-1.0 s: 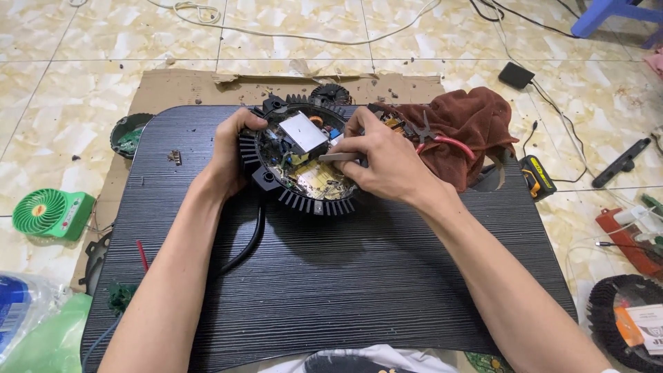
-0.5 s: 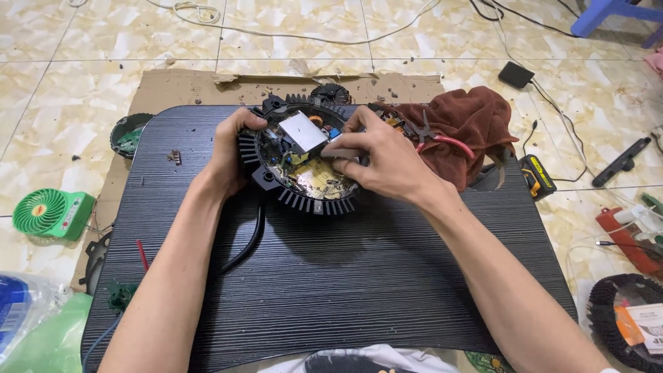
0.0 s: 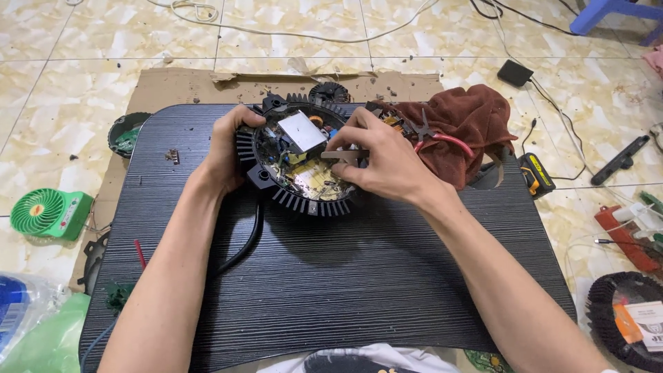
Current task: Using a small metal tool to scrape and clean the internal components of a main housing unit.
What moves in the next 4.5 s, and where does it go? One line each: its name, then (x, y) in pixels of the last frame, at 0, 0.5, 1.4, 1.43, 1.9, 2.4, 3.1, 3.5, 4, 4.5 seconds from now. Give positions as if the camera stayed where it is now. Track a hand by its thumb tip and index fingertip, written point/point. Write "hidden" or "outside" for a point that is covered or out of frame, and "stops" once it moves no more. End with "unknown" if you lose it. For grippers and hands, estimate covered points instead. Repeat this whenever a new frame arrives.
metal tweezers: (345, 154) (339, 164) (396, 128) (394, 130) (415, 119) (384, 140) (362, 161) (361, 171) (362, 172) (369, 168)
left hand: (256, 118)/(264, 127) (255, 120)/(265, 127) (243, 124)/(256, 130) stops
right hand: (338, 169)/(332, 157) (329, 179)/(335, 174) (379, 146)/(379, 143) (381, 147)/(380, 144) (391, 122)/(394, 137) (348, 138)/(349, 143) (328, 160)/(335, 153) (325, 168)/(335, 163) (333, 161)/(329, 169) (339, 169)/(344, 158)

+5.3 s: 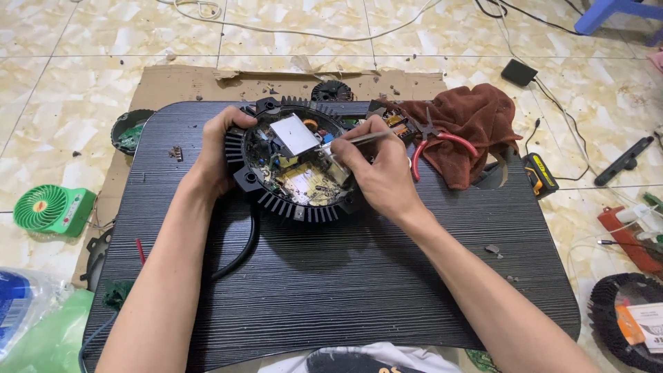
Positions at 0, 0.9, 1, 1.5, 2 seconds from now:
metal tweezers: (362, 138) (355, 139) (356, 139) (359, 123) (363, 141)
right hand: (326, 147)/(338, 143) (332, 143)/(342, 145) (332, 140)/(342, 143) (336, 130)/(342, 133) (334, 145)/(346, 147)

